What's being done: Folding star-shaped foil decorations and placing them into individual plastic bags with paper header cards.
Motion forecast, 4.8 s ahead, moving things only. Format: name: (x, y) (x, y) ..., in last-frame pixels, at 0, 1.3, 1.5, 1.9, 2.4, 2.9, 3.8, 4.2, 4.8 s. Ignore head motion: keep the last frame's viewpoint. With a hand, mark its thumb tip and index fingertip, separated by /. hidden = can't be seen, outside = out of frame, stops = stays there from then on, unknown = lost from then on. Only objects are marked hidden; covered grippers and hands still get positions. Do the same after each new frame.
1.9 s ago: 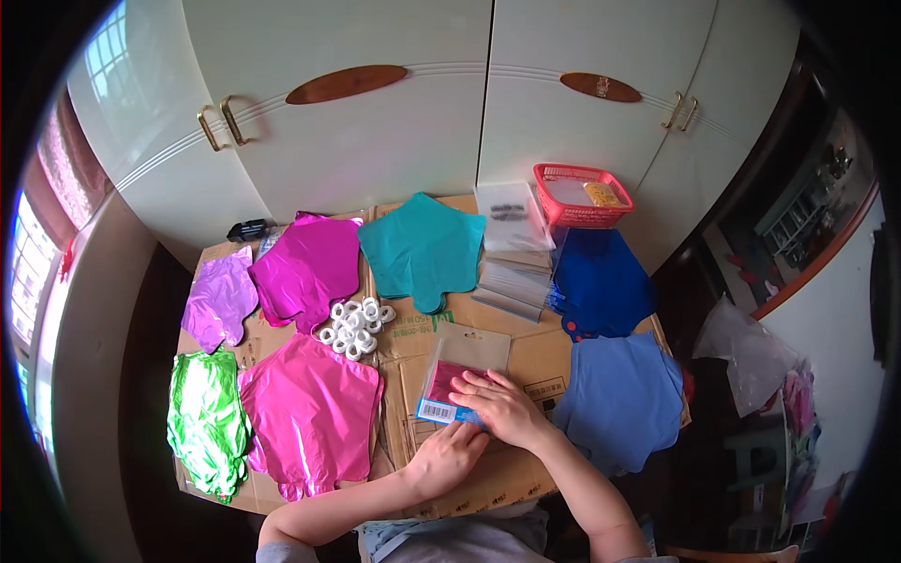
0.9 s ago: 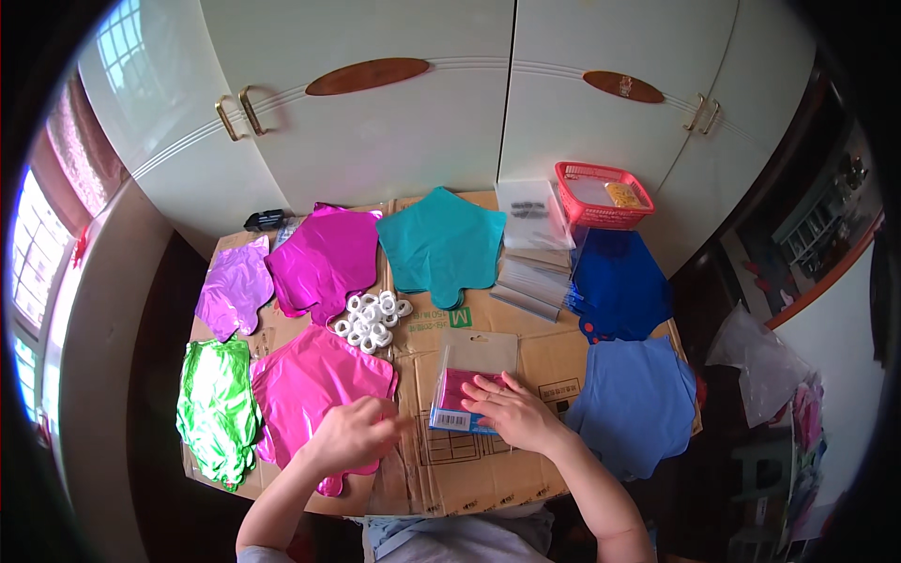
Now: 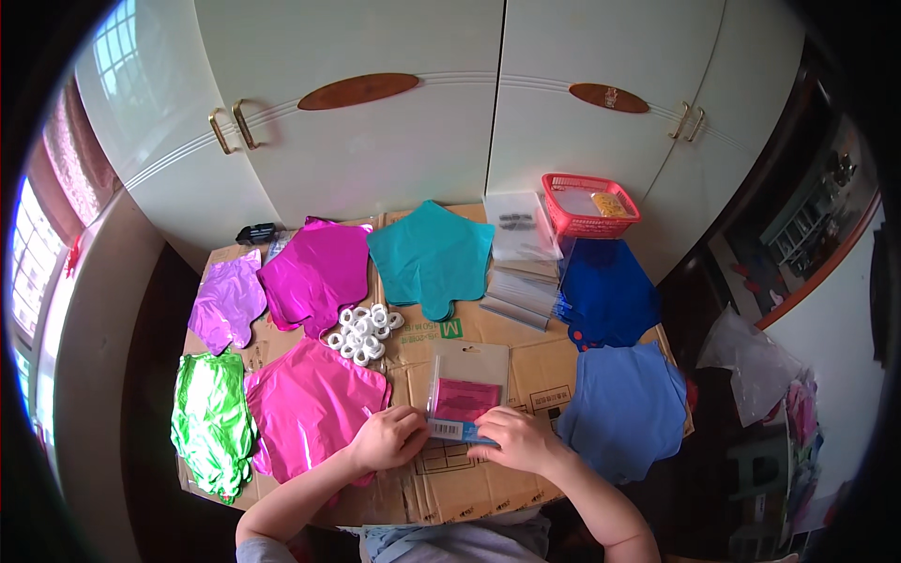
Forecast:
plastic bag with header card and folded foil: (469, 391) (478, 376) (489, 376) (710, 321) hidden hidden hidden hidden hidden
left hand: (426, 434)/(422, 430) (437, 416)/(439, 417) (433, 419)/(444, 421) (413, 407)/(421, 396) (362, 413)/(369, 414) (225, 529)/(229, 527) (309, 543)/(315, 543) outside (316, 543)/(325, 548)
right hand: (474, 444)/(482, 434) (496, 420)/(487, 414) (511, 422)/(503, 415) (710, 362)/(705, 361) (676, 387)/(676, 377) (568, 312)/(572, 304) (466, 341)/(466, 332) (316, 474)/(302, 453) (299, 466)/(304, 463)

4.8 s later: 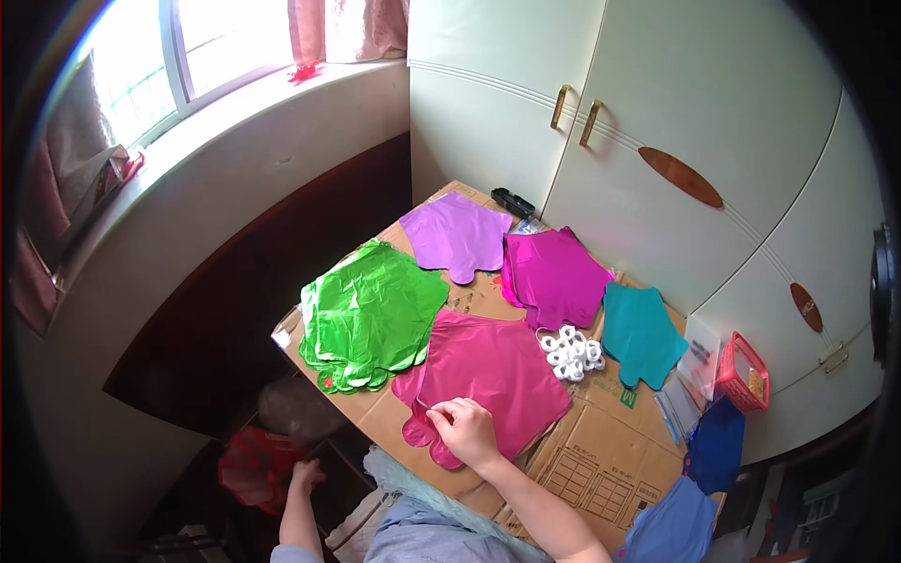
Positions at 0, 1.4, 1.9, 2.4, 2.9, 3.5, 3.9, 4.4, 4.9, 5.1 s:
pink foil star: (486, 377) (496, 377) (503, 379) (523, 384) (562, 398) (699, 469) (666, 464) (674, 459) (682, 473) (682, 473)
left hand: (318, 460)/(321, 468) (419, 419)/(428, 403) (420, 421)/(419, 413) (436, 386)/(433, 361) (463, 405)/(482, 342) (462, 406)/(482, 342) (444, 409)/(466, 355) (558, 454)/(579, 432) (615, 505)/(640, 494) (619, 524)/(644, 517)
right hand: (430, 412)/(435, 412) (432, 405)/(438, 395) (437, 395)/(437, 391) (454, 394)/(450, 392) (581, 412)/(585, 409) (732, 491)/(725, 480) (563, 483)/(566, 478) (563, 500)/(582, 482) (630, 537)/(636, 535) (632, 536)/(636, 540)

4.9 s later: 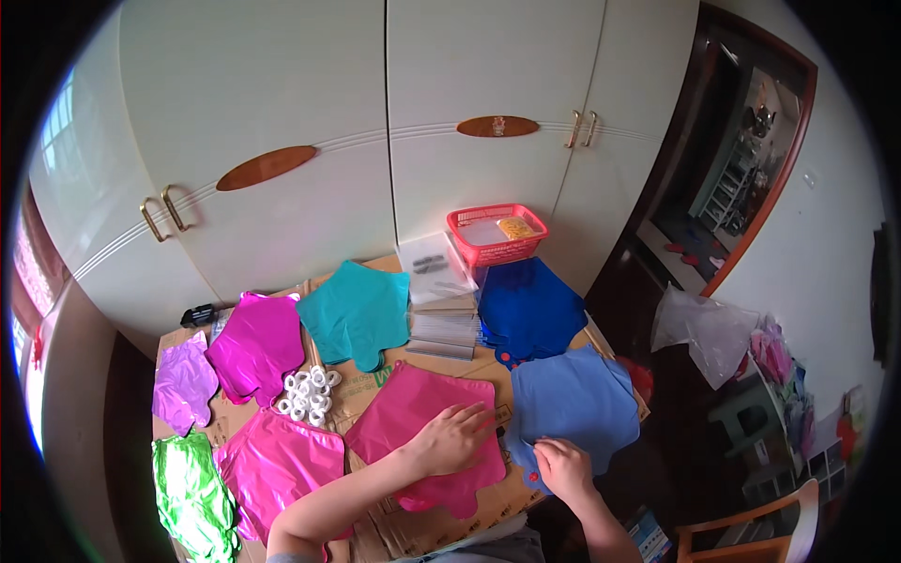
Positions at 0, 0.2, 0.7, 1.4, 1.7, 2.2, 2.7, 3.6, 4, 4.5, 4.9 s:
light blue foil star: (574, 411) (575, 408) (588, 403) (585, 282) (537, 297) (536, 301) (536, 298) hidden hidden hidden hidden
dark blue foil star: (531, 308) (531, 308) (531, 308) (531, 308) (531, 308) (531, 308) (501, 315) (537, 292) (609, 249) (623, 203) (590, 192)
left hand: (482, 453)/(493, 424) (506, 460)/(521, 434) (528, 441)/(535, 402) (505, 383)/(509, 365) (433, 329)/(447, 309) (435, 320)/(436, 315) (449, 296)/(438, 296) (502, 339)/(503, 320) stops
right hand: (536, 452)/(539, 445) (538, 449)/(546, 447) (610, 415)/(610, 413) (538, 315)/(531, 316) (497, 330)/(499, 323) (498, 324)/(501, 324) (493, 323)/(504, 321) (564, 290)/(563, 294) (654, 212)/(656, 210) (680, 150)/(686, 147) (650, 163)/(637, 153)

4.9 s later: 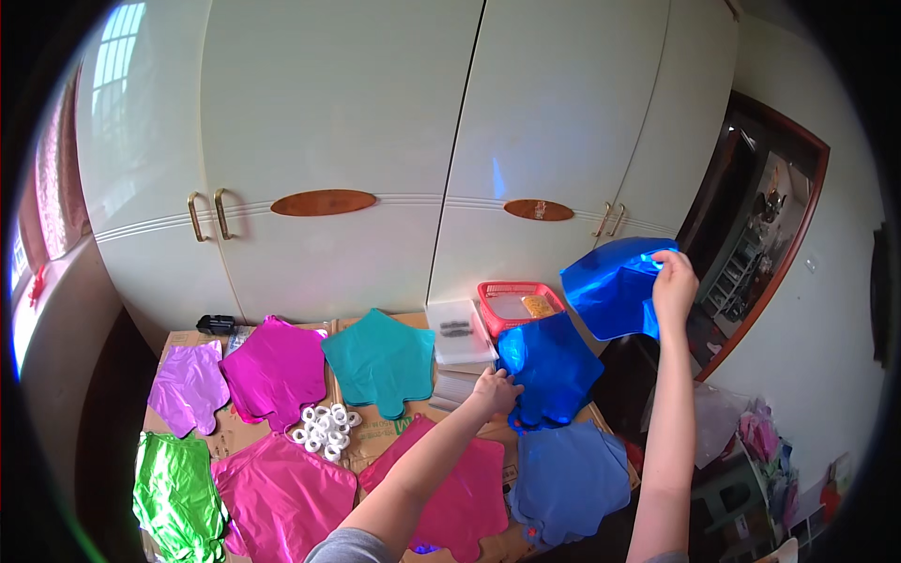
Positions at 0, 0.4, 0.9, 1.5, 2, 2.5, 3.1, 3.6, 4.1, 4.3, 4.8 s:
light blue foil star: hidden (481, 278) (382, 355) (376, 353) (391, 345) (356, 321) (302, 281) (280, 359) (282, 361) (285, 360) hidden
dark blue foil star: (617, 287) (432, 239) (318, 359) (309, 357) hidden hidden hidden (202, 378) (201, 379) (202, 375) hidden
teal foil star: (380, 362) (380, 362) (380, 362) (351, 395) (364, 378) (444, 283) hidden hidden hidden hidden hidden
magenta foil star: (275, 370) (275, 370) (275, 370) (275, 370) (275, 370) (275, 370) (275, 370) (275, 370) (259, 413) (263, 407) (297, 335)
left hand: (514, 405)/(516, 391) (460, 413)/(455, 395) (320, 405)/(317, 395) (338, 397)/(340, 389) (366, 398)/(354, 361) (369, 399)/(367, 364) (272, 375)/(261, 360) (247, 425)/(248, 414) (251, 424)/(253, 413) (256, 414)/(255, 405) (276, 412)/(263, 370)
right hand: (666, 263)/(657, 254) (419, 294)/(419, 293) (352, 399)/(356, 392) (356, 389)/(361, 385) (370, 369)/(371, 371) (494, 242)/(491, 243) (281, 325)/(286, 324) (264, 415)/(265, 409) (263, 407)/(270, 403) (263, 397)/(270, 397) (327, 308)/(332, 306)

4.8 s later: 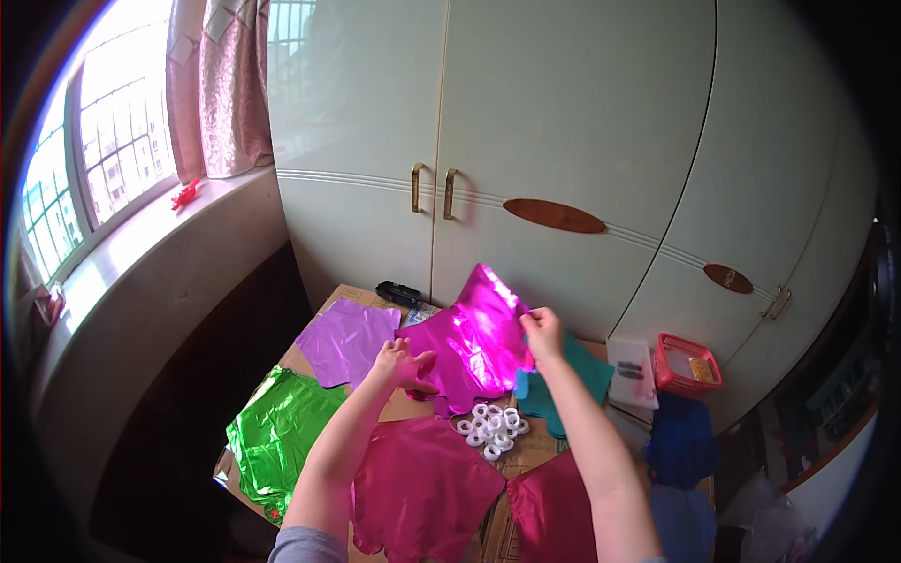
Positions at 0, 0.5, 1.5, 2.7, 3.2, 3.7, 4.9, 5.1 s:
light blue foil star: hidden hidden (348, 338) (354, 334) (356, 333) (362, 334) (306, 428) (296, 432)
dark blue foil star: hidden hidden (294, 350) hidden hidden hidden (246, 437) (238, 444)
magenta foil star: (486, 331) (571, 293) hidden hidden hidden hidden (241, 406) (239, 405)
lavender foil star: (345, 341) (345, 341) (345, 341) (329, 374) (333, 375) (337, 372) hidden hidden
left hand: (435, 394)/(434, 351) (434, 396)/(435, 353) (317, 399)/(316, 385) (321, 386)/(325, 378) (326, 379)/(325, 373) (326, 355)/(311, 346) (242, 460)/(234, 445) (255, 502)/(254, 487)
right hand: (522, 315)/(527, 314) (622, 268)/(629, 268) (329, 387)/(335, 385) (332, 372)/(338, 370) (334, 370)/(340, 369) (338, 360)/(342, 361) (282, 474)/(286, 477) (277, 489)/(281, 489)

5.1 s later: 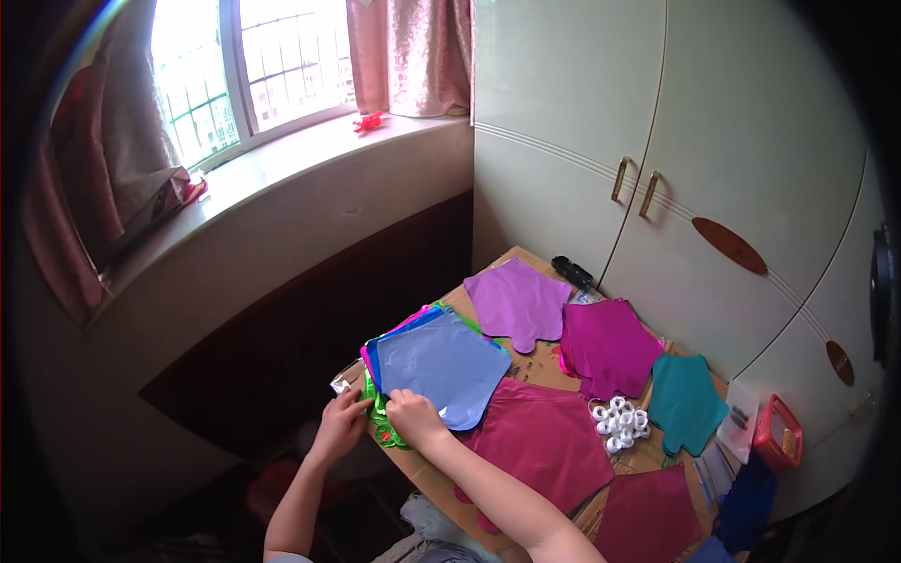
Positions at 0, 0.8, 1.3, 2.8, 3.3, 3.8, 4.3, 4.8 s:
light blue foil star: (439, 366) (436, 364) (436, 362) (672, 513) (629, 524) (635, 531) (593, 555) (593, 552)
dark blue foil star: (374, 359) (367, 352) (364, 343) (625, 476) (588, 485) (596, 490) (544, 516) (544, 508)
magenta foil star: (419, 323) (406, 319) (398, 316) hidden hidden hidden hidden hidden
green foil star: (383, 425) (390, 427) (408, 425) hidden hidden hidden hidden hidden
left hand: (363, 417)/(370, 404) (380, 415)/(382, 399) (389, 397)/(389, 378) (603, 554)/(617, 526) (591, 535)/(597, 532) (610, 529)/(606, 533) outside outside
right hand: (394, 412)/(398, 413) (391, 401)/(396, 396) (388, 400)/(394, 393) outside/(623, 561) (660, 551)/(680, 532) (677, 525)/(683, 517) (648, 551)/(647, 548) (640, 530)/(645, 525)

